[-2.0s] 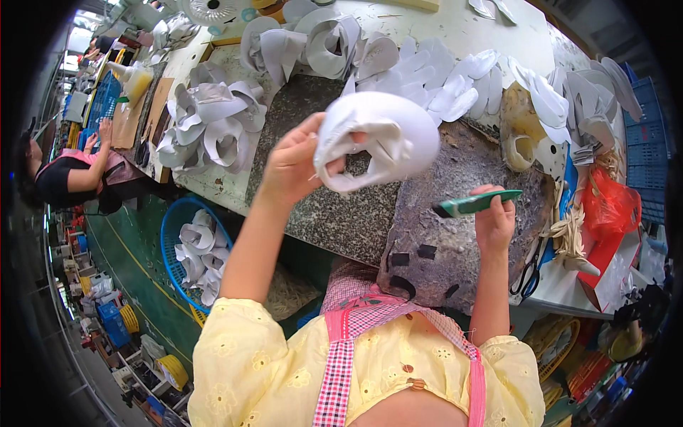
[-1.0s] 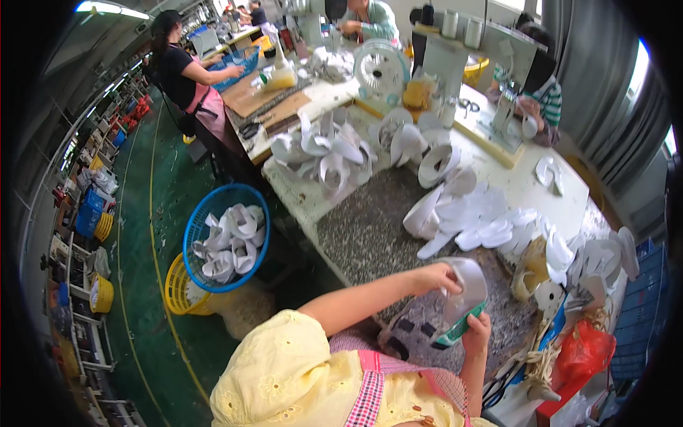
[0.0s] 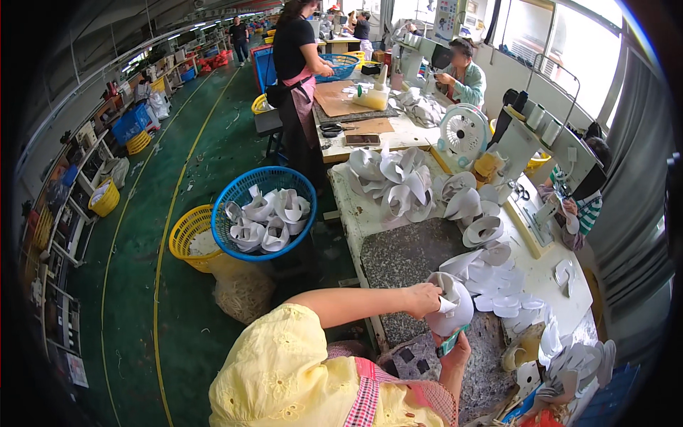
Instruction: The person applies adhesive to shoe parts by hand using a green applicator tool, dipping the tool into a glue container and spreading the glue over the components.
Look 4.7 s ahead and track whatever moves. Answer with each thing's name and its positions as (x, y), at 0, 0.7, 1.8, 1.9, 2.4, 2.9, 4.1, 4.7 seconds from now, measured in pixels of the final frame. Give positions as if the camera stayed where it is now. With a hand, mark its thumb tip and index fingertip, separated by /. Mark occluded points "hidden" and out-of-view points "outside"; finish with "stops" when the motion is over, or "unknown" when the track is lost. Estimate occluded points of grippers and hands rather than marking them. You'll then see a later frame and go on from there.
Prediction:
green glue brush: (450, 342) (458, 353) (466, 356) (466, 356) (458, 347) (444, 342) (483, 356) (528, 360)
white shoe upper: (450, 303) (455, 322) (465, 326) (464, 325) (462, 312) (456, 305) (449, 321) (445, 324)
left hand: (427, 313)/(434, 307) (434, 327)/(438, 323) (443, 319)/(446, 314) (440, 312)/(442, 307) (434, 300)/(444, 289) (451, 299)/(449, 290) (453, 318)/(451, 314) (438, 343)/(445, 319)
right hand: (464, 333)/(456, 320) (467, 344)/(463, 333) (476, 350)/(472, 338) (479, 347)/(474, 337) (470, 340)/(468, 333) (456, 337)/(454, 336) (488, 356)/(487, 352) (529, 359)/(530, 363)

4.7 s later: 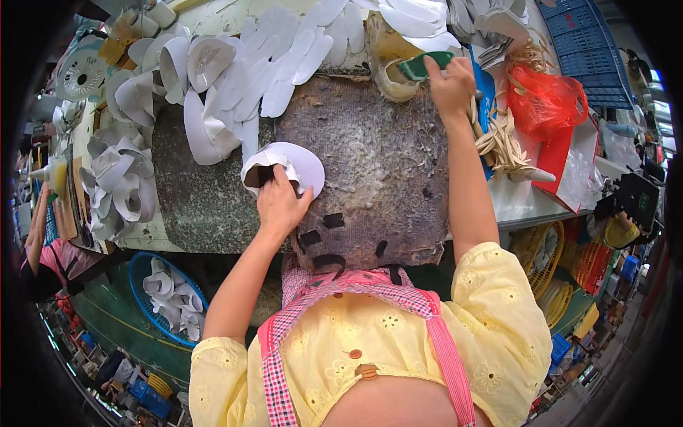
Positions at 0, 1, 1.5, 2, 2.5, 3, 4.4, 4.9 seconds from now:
green glue brush: (424, 65) (334, 164) (350, 140) (454, 68) (449, 80) (419, 102) (293, 131) (304, 151)
white shoe upper: (286, 171) (292, 154) (291, 153) (299, 149) (293, 147) (306, 141) (296, 155) (293, 157)
left hand: (309, 191)/(279, 168) (285, 152)/(291, 152) (301, 151)/(295, 170) (312, 163)/(308, 165) (328, 153)/(312, 143) (305, 142)/(306, 140) (263, 150)/(282, 144) (268, 149)/(285, 145)
right hand: (424, 64)/(432, 66) (334, 153)/(332, 150) (354, 139)/(354, 138) (455, 68)/(458, 67) (459, 78)/(460, 89) (427, 97)/(430, 110) (305, 131)/(305, 124) (312, 142)/(310, 136)

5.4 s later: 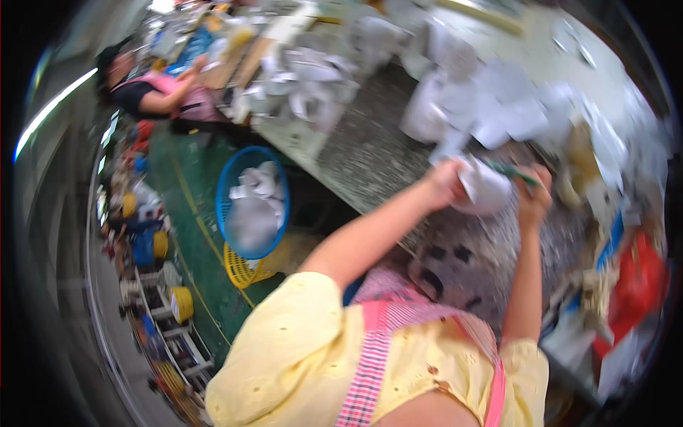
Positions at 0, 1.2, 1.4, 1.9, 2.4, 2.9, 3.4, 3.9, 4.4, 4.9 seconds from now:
green glue brush: (512, 173) (511, 211) (514, 191) (512, 192) (519, 209) (586, 193) (549, 220) (515, 227) (533, 204) (516, 216)
white shoe upper: (482, 186) (471, 183) (475, 188) (473, 177) (467, 172) (467, 171) (478, 187) (468, 177) (459, 179) (448, 173)
left hand: (461, 161)/(475, 168) (469, 173)/(478, 185) (466, 164)/(485, 188) (436, 135)/(484, 172) (435, 136)/(477, 165) (466, 204)/(446, 194) (454, 139)/(478, 178) (404, 132)/(465, 166) (387, 132)/(456, 152) (364, 137)/(444, 148)
right hand: (510, 182)/(513, 176) (522, 213)/(519, 211) (517, 193)/(518, 192) (514, 201)/(519, 195) (524, 207)/(529, 204) (595, 194)/(599, 196) (566, 223)/(562, 220) (523, 219)/(523, 215) (531, 210)/(536, 200) (518, 223)/(524, 213)

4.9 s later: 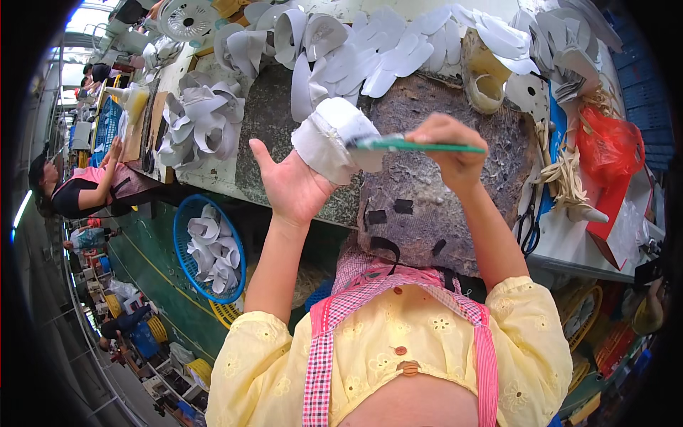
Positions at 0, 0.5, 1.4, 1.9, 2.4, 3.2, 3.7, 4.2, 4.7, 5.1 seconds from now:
green glue brush: (414, 145) (505, 82) (493, 93) (373, 163) (379, 130) (508, 80) (454, 128) (388, 144) (407, 132) (415, 131)
white shoe upper: (336, 139) (316, 132) (322, 151) (326, 152) (329, 150) (344, 139) (356, 154) (344, 152) (350, 144) (367, 151)
left hand: (247, 144)/(324, 119) (240, 146)/(311, 119) (256, 142)/(347, 128) (250, 146)/(340, 125) (243, 145)/(326, 124) (362, 153)/(340, 140) (293, 114)/(358, 127) (268, 122)/(351, 115) (280, 115)/(355, 106) (286, 109)/(373, 107)
right hand: (420, 150)/(420, 138) (509, 79)/(515, 81) (514, 101)/(512, 94) (375, 156)/(368, 152) (380, 141)/(373, 134) (505, 83)/(512, 88) (466, 123)/(463, 121) (395, 142)/(394, 137) (410, 129)/(412, 130) (420, 125)/(420, 124)

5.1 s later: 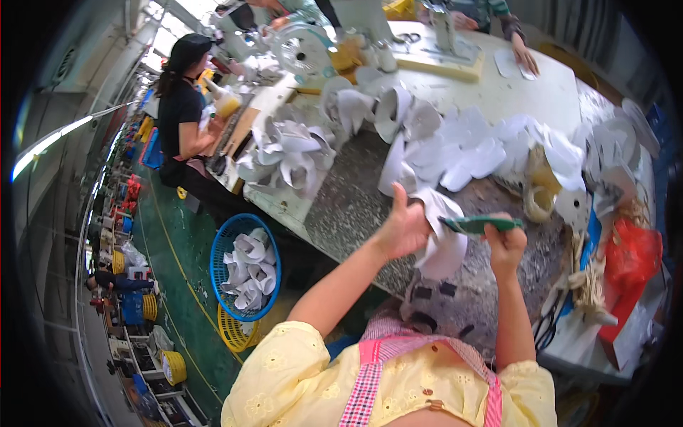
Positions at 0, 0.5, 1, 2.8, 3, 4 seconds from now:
green glue brush: (480, 224) (487, 230) (475, 242) (480, 201) (442, 242) (297, 131)
white shoe upper: (441, 232) (442, 220) (442, 228) (418, 200) (383, 189) (262, 156)
left hand: (390, 178)/(453, 196) (373, 166)/(442, 184) (374, 169)/(447, 190) (335, 184)/(411, 178) (303, 180)/(382, 170) (233, 152)/(279, 144)
right hand: (485, 220)/(485, 219) (484, 233)/(488, 229) (476, 244)/(480, 234) (484, 209)/(484, 200) (447, 240)/(446, 232) (298, 128)/(303, 118)

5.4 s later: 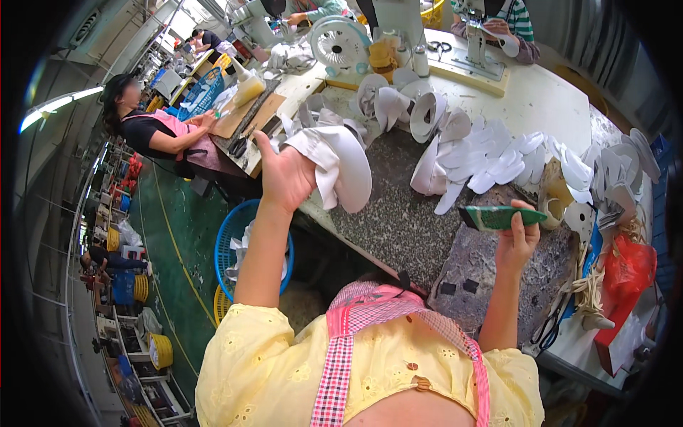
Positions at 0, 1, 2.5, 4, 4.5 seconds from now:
green glue brush: (502, 218) (329, 159) (404, 164) (460, 215) (473, 199)
white shoe upper: (335, 165) (319, 151) (254, 148) (282, 116) (282, 116)
white shoe upper: (369, 95) (369, 95) (369, 95) (382, 98) (377, 84)
left hand: (255, 130)/(325, 122) (268, 125)/(317, 121) (222, 140)/(250, 132) (372, 104)/(368, 79) (385, 84)/(388, 70)
right hand: (518, 212)/(518, 200) (337, 165)/(328, 155) (410, 167)/(410, 161) (461, 220)/(464, 212) (475, 202)/(478, 195)

